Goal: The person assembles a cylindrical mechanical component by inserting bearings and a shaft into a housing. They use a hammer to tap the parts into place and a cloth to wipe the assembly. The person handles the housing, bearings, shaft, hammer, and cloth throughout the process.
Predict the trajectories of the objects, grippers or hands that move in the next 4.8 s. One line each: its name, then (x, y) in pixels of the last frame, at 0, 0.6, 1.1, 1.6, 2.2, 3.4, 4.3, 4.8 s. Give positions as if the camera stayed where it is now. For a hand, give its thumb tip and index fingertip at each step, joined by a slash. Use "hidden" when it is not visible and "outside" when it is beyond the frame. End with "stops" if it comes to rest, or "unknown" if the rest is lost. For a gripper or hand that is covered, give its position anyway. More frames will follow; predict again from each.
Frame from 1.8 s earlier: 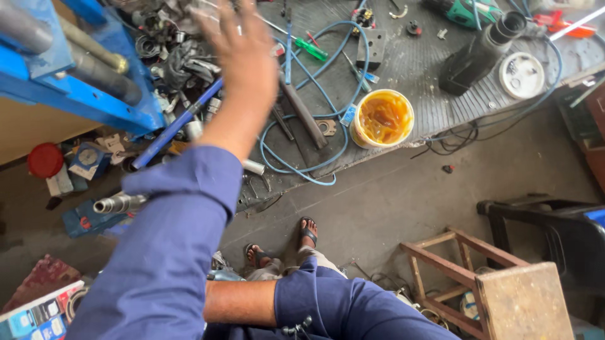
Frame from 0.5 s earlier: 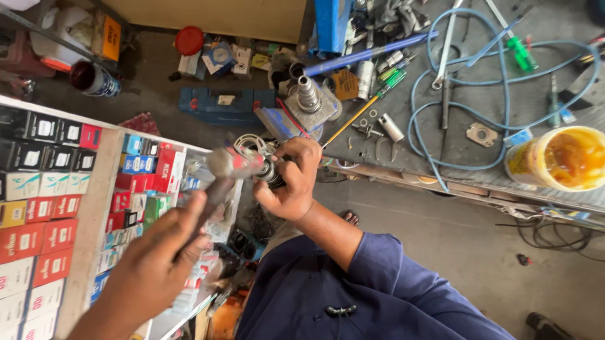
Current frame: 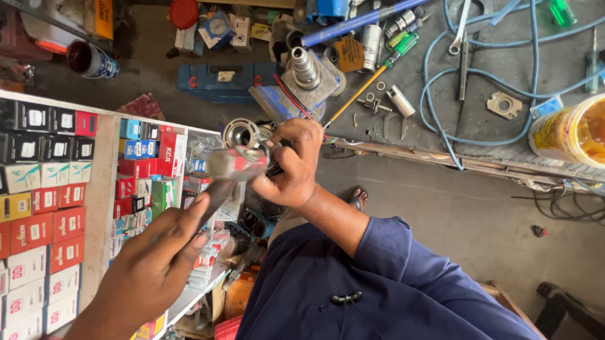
red-headed hammer with dark handle: (217, 194) (212, 194) (214, 195) (194, 207) (143, 174) (349, 202) (465, 74) (465, 74)
left hand: (204, 242)/(206, 196) (198, 242)/(199, 196) (197, 244)/(197, 202) (187, 246)/(181, 207) (150, 223)/(122, 175) (287, 243)/(298, 198) (184, 206)/(156, 181) (175, 246)/(141, 242)
right hand: (252, 169)/(273, 152) (253, 171)/(274, 152) (252, 174)/(276, 153) (253, 170)/(275, 153) (257, 166)/(276, 152) (297, 220)/(328, 164) outside outside

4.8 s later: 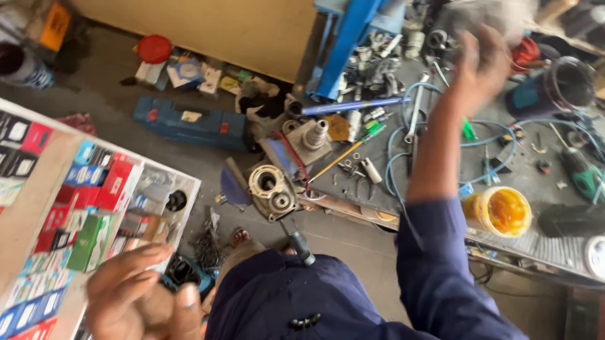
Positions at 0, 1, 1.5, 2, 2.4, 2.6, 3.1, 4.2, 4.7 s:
grey striped cloth: (482, 21) (368, 306) (352, 334) (294, 266) (227, 286) (222, 302) (208, 221) hidden hidden
left hand: (192, 285)/(157, 279) (373, 315)/(380, 273) outside (267, 319)/(286, 288) (235, 287)/(244, 270) (217, 292)/(231, 282) (221, 226)/(244, 187) (234, 223)/(256, 194) (244, 234)/(271, 208)
right hand: (469, 16)/(493, 8) outside outside/(391, 315) (344, 320)/(273, 267) outside/(268, 294) (243, 282)/(310, 243) (287, 226)/(290, 210) (302, 219)/(283, 214) (297, 224)/(278, 215)

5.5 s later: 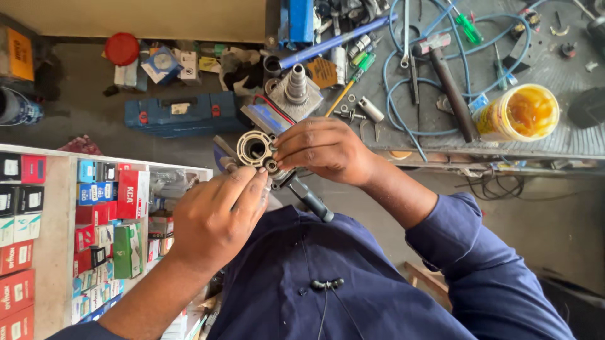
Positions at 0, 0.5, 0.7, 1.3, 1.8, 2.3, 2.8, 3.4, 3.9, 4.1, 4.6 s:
grey striped cloth: hidden hidden hidden hidden hidden hidden (275, 195) (267, 204) (267, 203) (266, 203) (252, 212)
left hand: (263, 192)/(262, 174) (260, 189)/(259, 172) (260, 188)/(259, 174) (261, 188)/(258, 178) (266, 185)/(257, 193) (262, 185)/(257, 191) (267, 184)/(263, 174) (286, 192)/(266, 177) (277, 187)/(265, 184) (279, 186)/(266, 183) (258, 200)/(234, 194)
right hand: (291, 167)/(284, 165) (288, 163)/(281, 163) (286, 163)/(282, 164) (282, 162)/(281, 164) (280, 160)/(281, 159) (282, 160)/(280, 163) (279, 175)/(280, 163) (268, 173)/(284, 171) (271, 174)/(287, 174) (271, 173)/(286, 175) (315, 166)/(318, 150)

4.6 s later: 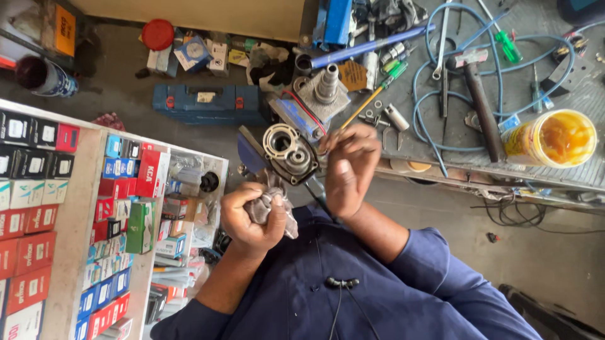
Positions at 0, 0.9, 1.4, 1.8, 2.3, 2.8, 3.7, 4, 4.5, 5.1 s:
grey striped cloth: (270, 205) (277, 195) (282, 191) (285, 187) (280, 188) (280, 198) (244, 139) hidden hidden hidden
geared shaft with bearing and spring: (298, 158) (296, 159) (294, 160) (295, 158) (293, 157) (304, 171) (300, 167) (300, 169) (307, 169) (327, 167)
left hand: (278, 194)/(255, 185) (282, 188)/(286, 169) (284, 181)/(286, 166) (289, 179)/(285, 164) (291, 175)/(285, 164) (298, 195)/(291, 178) (264, 171)/(275, 149) (262, 172)/(272, 149) (256, 170)/(269, 146) (259, 178)/(271, 148)
right hand: (338, 167)/(343, 152) (311, 169)/(301, 156) (308, 165)/(302, 163) (310, 155)/(304, 160) (307, 159)/(304, 158) (297, 205)/(314, 172) (292, 178)/(298, 170) (300, 180)/(302, 169) (306, 182)/(315, 177) (331, 177)/(342, 170)

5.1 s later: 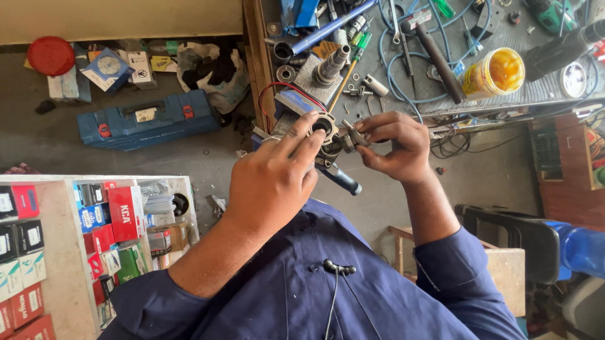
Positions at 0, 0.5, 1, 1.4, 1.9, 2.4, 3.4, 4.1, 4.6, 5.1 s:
grey striped cloth: hidden (298, 180) (318, 182) (317, 186) hidden hidden (266, 218) (284, 204) (261, 192) (275, 182)
geared shaft with bearing and spring: (353, 139) (347, 145) (349, 137) (364, 133) (375, 148) (369, 142) (378, 132) stops
left hand: (307, 164)/(317, 131) (313, 177)/(303, 158) (328, 180)/(326, 152) (329, 182)/(321, 160) (281, 190)/(314, 139) (320, 202)/(317, 149) (269, 206)/(264, 196) (252, 210)/(236, 198) (232, 206)/(236, 212) (312, 207)/(297, 190)
right hand: (356, 147)/(369, 137) (354, 161)/(361, 137) (350, 153)/(356, 129) (379, 135)/(374, 117) (389, 149)/(380, 134) (384, 142)/(376, 127) (394, 130)/(383, 117) (390, 131)/(378, 121) stops

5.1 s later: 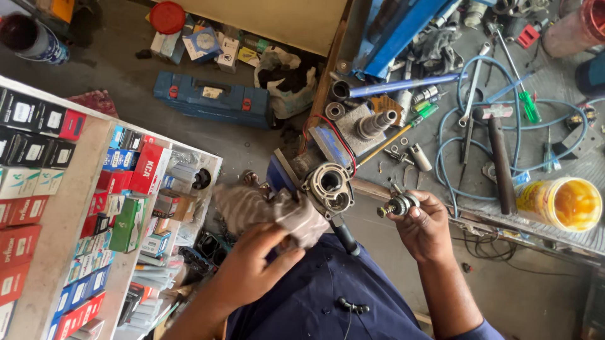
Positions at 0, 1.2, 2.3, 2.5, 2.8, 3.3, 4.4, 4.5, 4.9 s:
grey striped cloth: (272, 213) (353, 217) (405, 302) (403, 310) (395, 314) (381, 315) (342, 289) (318, 270) (235, 243)
geared shaft with bearing and spring: (399, 205) (412, 208) (430, 238) (426, 242) (423, 245) (417, 245) (409, 244) stops
left hand: (294, 256)/(290, 231) (338, 218)/(333, 206) (425, 283)/(430, 255) (428, 283)/(432, 259) (421, 280)/(420, 266) (407, 269)/(400, 264) (339, 254)/(338, 232) (315, 234)/(301, 244) (224, 202)/(210, 176)
right hand: (415, 211)/(409, 196) (429, 214)/(425, 196) (453, 245)/(438, 219) (449, 248)/(434, 223) (445, 252)/(431, 226) (438, 250)/(427, 226) (431, 249)/(419, 225) stops

